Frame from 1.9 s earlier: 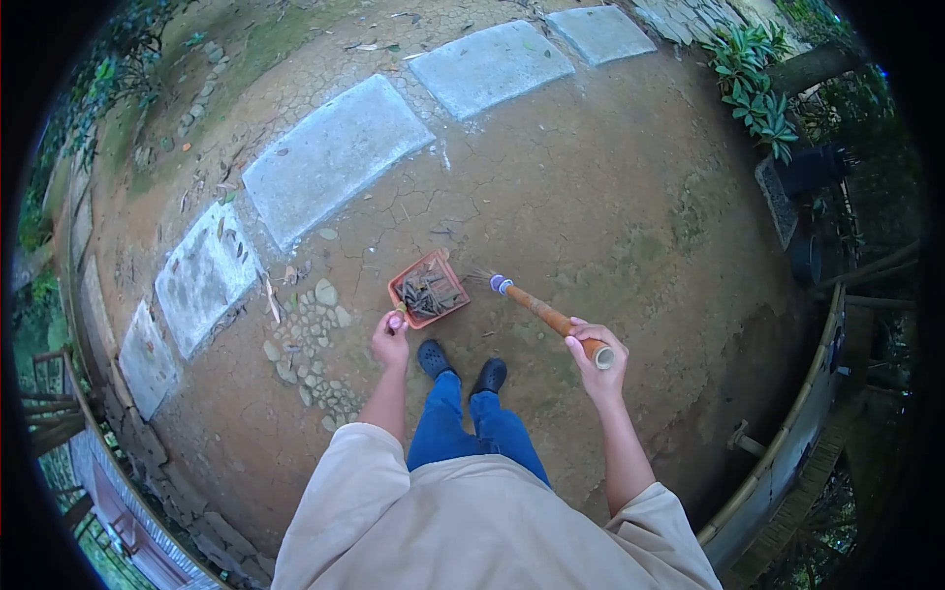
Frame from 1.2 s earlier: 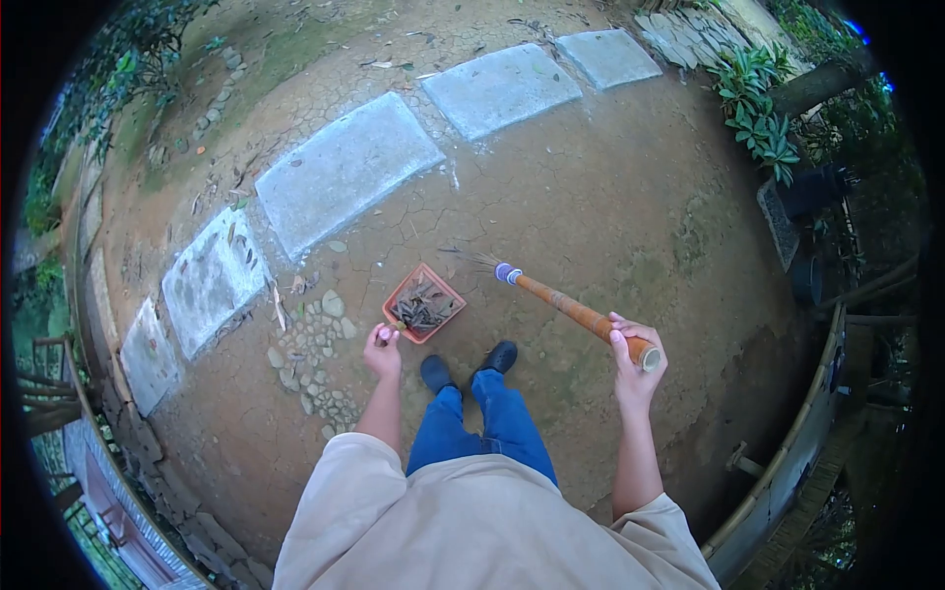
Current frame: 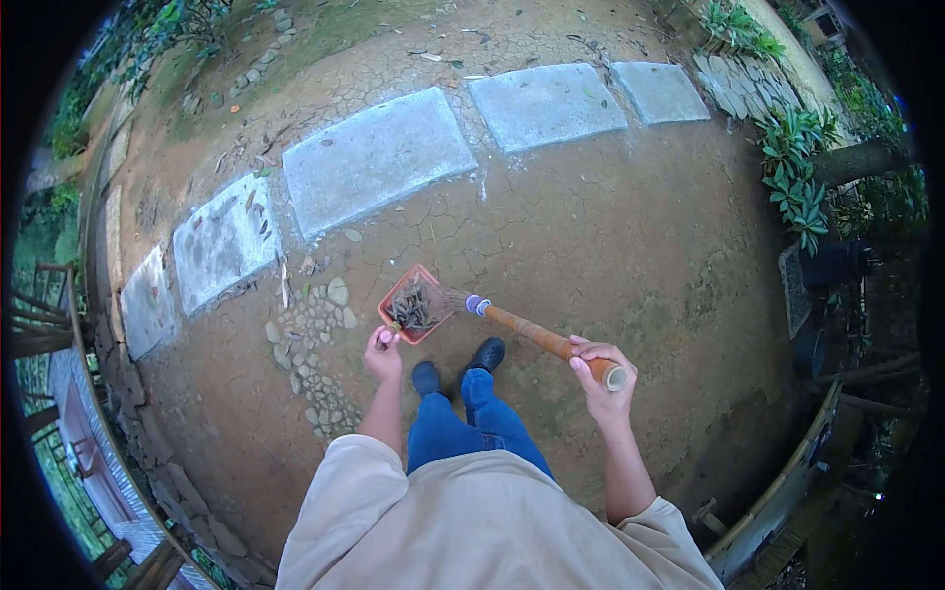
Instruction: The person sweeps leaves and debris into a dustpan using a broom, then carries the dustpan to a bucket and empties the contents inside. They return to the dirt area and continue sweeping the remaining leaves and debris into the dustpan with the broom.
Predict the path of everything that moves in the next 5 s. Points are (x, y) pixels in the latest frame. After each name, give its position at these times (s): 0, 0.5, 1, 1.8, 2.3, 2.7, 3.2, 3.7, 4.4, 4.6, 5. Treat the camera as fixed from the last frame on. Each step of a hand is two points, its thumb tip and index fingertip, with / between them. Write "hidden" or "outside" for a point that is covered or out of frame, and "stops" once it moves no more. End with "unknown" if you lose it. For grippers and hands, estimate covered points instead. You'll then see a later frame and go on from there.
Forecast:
bamboo-handled broom: (529, 329) (587, 304) (596, 262) (645, 276) (532, 221) (446, 206) (366, 256) (332, 207) (349, 188) (337, 211) (318, 208)
orange long-handled dustpan: (415, 305) (443, 290) (468, 263) (462, 279) (391, 292) (356, 292) (338, 295) (324, 290) (332, 275) (334, 279) (334, 287)
left hand: (398, 336)/(383, 325) (413, 318)/(399, 307) (445, 295)/(431, 283) (409, 309)/(391, 303) (367, 334)/(349, 333) (348, 325)/(333, 323) (335, 328)/(320, 327) (322, 333)/(306, 334) (346, 320)/(332, 324) (348, 329)/(336, 332) (353, 334)/(345, 338)
right hand: (572, 360)/(583, 358) (634, 337)/(641, 337) (604, 300)/(615, 298) (695, 303)/(707, 299) (585, 226)/(593, 226) (465, 230)/(473, 224) (408, 253)/(414, 245) (379, 191)/(382, 181) (378, 214)/(379, 203) (370, 221)/(372, 208) (359, 194)/(360, 184)

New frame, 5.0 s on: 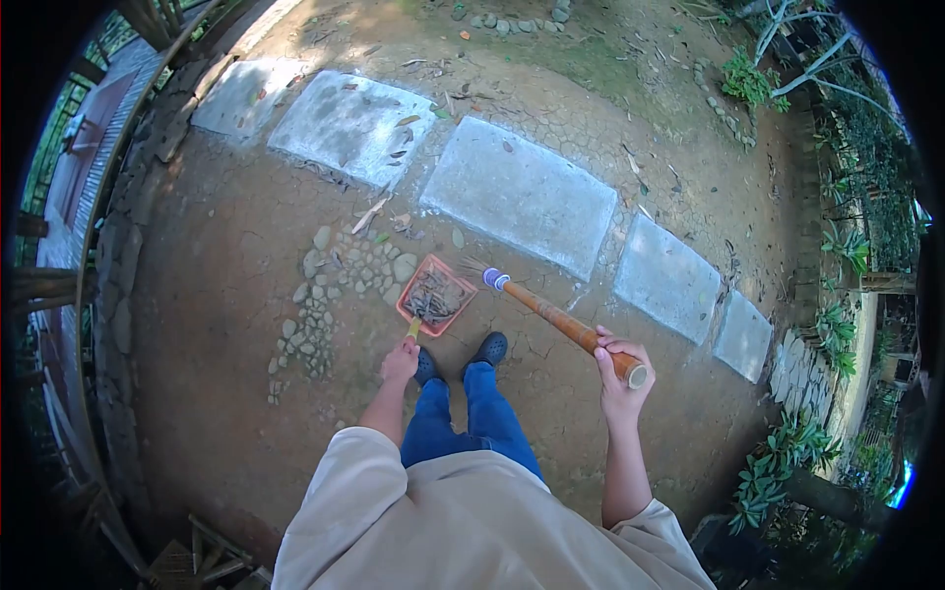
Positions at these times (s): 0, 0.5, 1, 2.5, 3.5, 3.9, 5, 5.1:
bamboo-handled broom: (555, 317) (519, 289) (482, 293) (482, 310) (432, 331) (477, 315) (476, 339) (477, 340)
orange long-handled dustpan: (436, 296) (415, 302) (399, 295) (381, 312) (360, 330) (369, 328) (386, 324) (384, 326)
left hand: (418, 348)/(404, 341) (392, 337)/(384, 333) (392, 341)/(384, 340) (366, 364)/(358, 359) (349, 378)/(341, 372) (351, 380)/(344, 371) (366, 373)/(359, 365) (363, 375)/(356, 365)
right hand: (596, 350)/(607, 350) (545, 322)/(556, 321) (518, 317)/(528, 312) (534, 333)/(546, 329) (481, 343)/(487, 341) (530, 332)/(539, 330) (543, 356)/(552, 355) (547, 355)/(556, 354)

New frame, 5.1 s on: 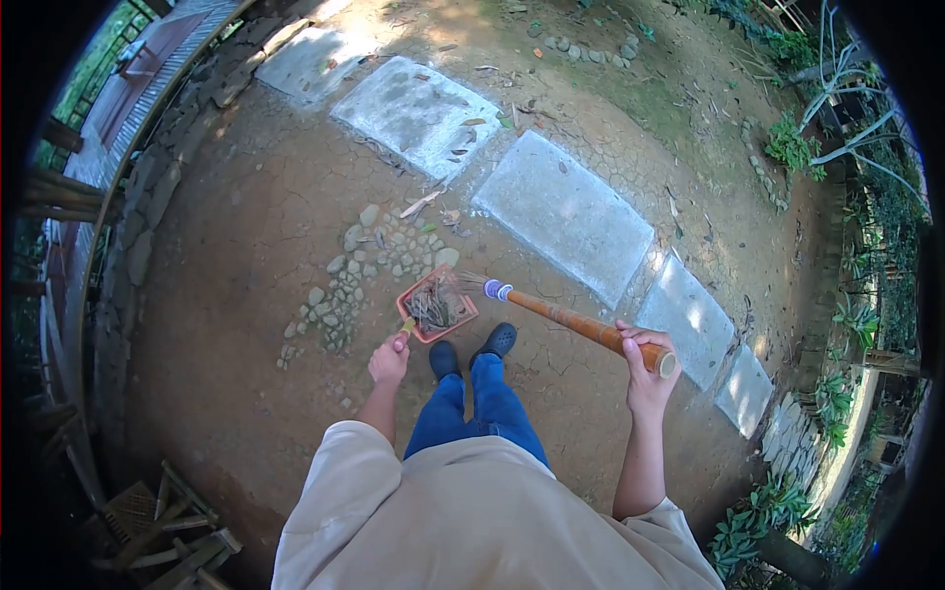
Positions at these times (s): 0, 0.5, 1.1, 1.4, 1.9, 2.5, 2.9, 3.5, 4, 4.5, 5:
bamboo-handled broom: (565, 319) (558, 277) (493, 200) (478, 212) (501, 179) (461, 177) (473, 178) (494, 153) (471, 209) (504, 201) (474, 246)
orange long-handled dustpan: (436, 305) (413, 298) (387, 256) (385, 255) (387, 261) (389, 261) (388, 259) (390, 253) (386, 261) (388, 265) (390, 268)
long pale dry leaf: (419, 204) (419, 204) (419, 204) (419, 204) (419, 204) (419, 204) (359, 225) (422, 215) stops
left hand: (404, 349)/(399, 339) (385, 341)/(376, 331) (370, 303)/(361, 295) (368, 297)/(360, 290) (370, 306)/(360, 300) (374, 307)/(360, 301) (376, 308)/(361, 304) (378, 300)/(363, 295) (376, 304)/(361, 298) stops
right hand: (625, 341)/(633, 340) (613, 296)/(618, 296) (512, 221)/(519, 216) (512, 224)/(519, 220) (549, 181)/(556, 177) (484, 192)/(488, 188) (525, 172)/(533, 166) (516, 169)/(522, 163) (513, 221)/(521, 215) (547, 219)/(560, 205) (498, 274)/(505, 262)

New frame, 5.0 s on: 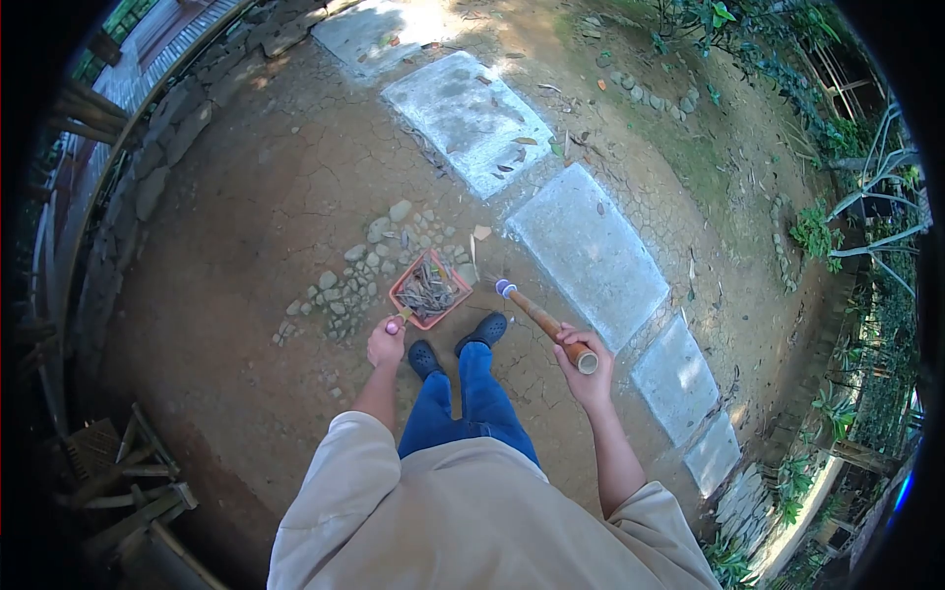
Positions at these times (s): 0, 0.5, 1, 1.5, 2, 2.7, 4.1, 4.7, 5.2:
bamboo-handled broom: (540, 317) (548, 318) (532, 284) (495, 325) (498, 294) (482, 322) (492, 317) (477, 274) (454, 209)
orange long-handled dustpan: (428, 291) (415, 294) (407, 294) (403, 298) (378, 308) (377, 310) (378, 310) (371, 301) (366, 278)
long pale dry leaf: (474, 252) (453, 257) (435, 269) (419, 268) (410, 272) (420, 274) (383, 298) (369, 239) (369, 239)
left hand: (404, 330)/(392, 318) (394, 336)/(382, 323) (388, 341)/(377, 328) (380, 342)/(370, 330) (364, 356)/(354, 345) (361, 358)/(352, 347) (360, 361)/(351, 350) (359, 348)/(348, 340) (361, 331)/(349, 325)
right hand: (557, 349)/(568, 342) (603, 353)/(620, 344) (553, 314)/(559, 309) (546, 351)/(557, 348) (553, 326)/(563, 321) (543, 340)/(553, 337) (553, 341)/(563, 338) (543, 297)/(553, 293) (489, 231)/(494, 228)

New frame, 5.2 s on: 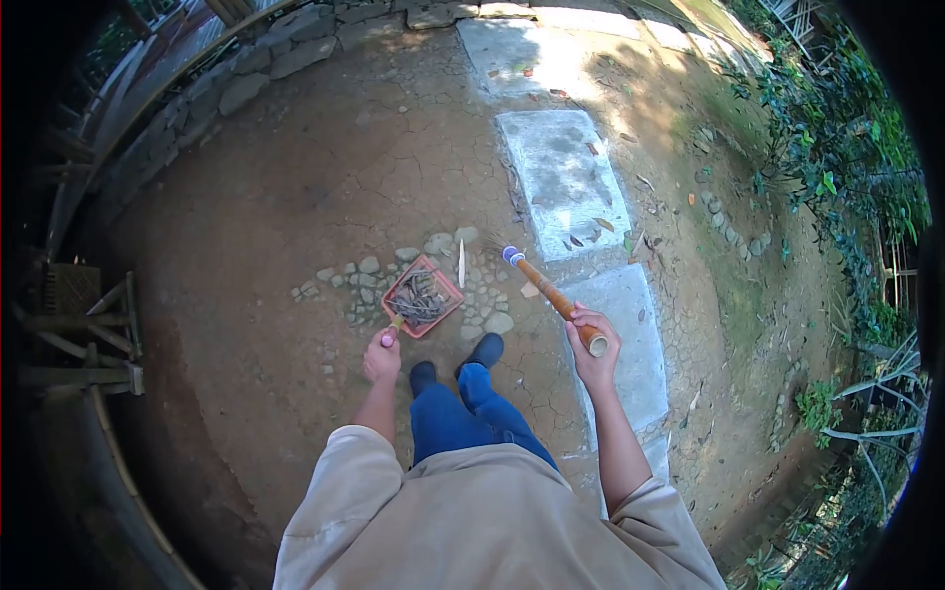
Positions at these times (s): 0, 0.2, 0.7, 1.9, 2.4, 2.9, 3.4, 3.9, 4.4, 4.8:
bamboo-handled broom: (549, 291) (539, 296) (558, 306) (561, 301) (638, 270) (645, 216) (572, 145) (562, 116) (535, 117) (545, 103)
orange long-handled dustpan: (422, 296) (422, 295) (422, 295) (445, 281) (470, 252) (487, 210) (465, 157) (451, 131) stops
long pale dry leaf: (461, 264) (461, 264) (438, 278) (453, 280) (479, 245) (493, 208) (479, 169) (465, 149) stops
left hand: (395, 343)/(386, 330) (395, 341)/(384, 328) (394, 345)/(384, 331) (413, 327)/(406, 313) (426, 297)/(416, 283) (438, 239)/(428, 227) (417, 172)/(412, 163) (411, 143)/(411, 135) stops
right hand: (569, 324)/(576, 325) (560, 330)/(564, 330) (606, 336)/(615, 332) (611, 339)/(622, 334) (671, 310)/(684, 307) (666, 252)/(674, 251) (567, 173)/(572, 168) (561, 145)/(568, 140) (541, 145)/(548, 142) (546, 129)/(554, 123)

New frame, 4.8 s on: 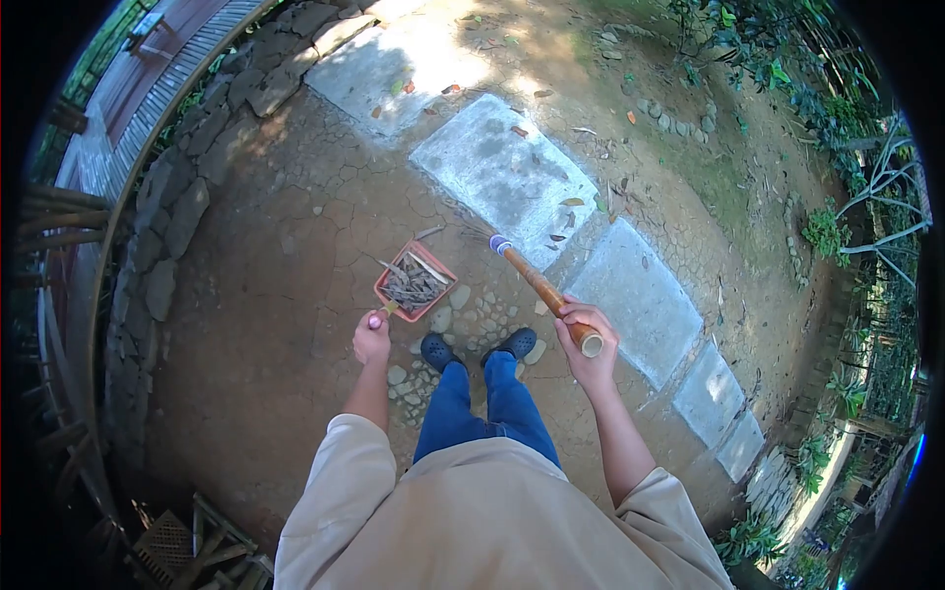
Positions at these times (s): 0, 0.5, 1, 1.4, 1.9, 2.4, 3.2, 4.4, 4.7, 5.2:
bamboo-handled broom: (537, 282) (519, 302) (521, 268) (507, 256) (503, 270) (493, 235) (493, 281) (547, 291) (514, 291) (549, 330)
long pale dry leaf: (428, 268) (420, 270) (411, 271) (408, 271) (406, 270) (408, 272) (408, 281) (423, 268) (423, 275) (427, 313)
right hand: (558, 323)/(567, 321) (564, 334)/(575, 330) (563, 305)/(574, 300) (527, 290)/(532, 288) (563, 303)/(573, 298) (520, 269)/(527, 264) (544, 317)/(554, 311) (585, 322)/(597, 321) (538, 325)/(546, 322) (605, 376)/(626, 370)

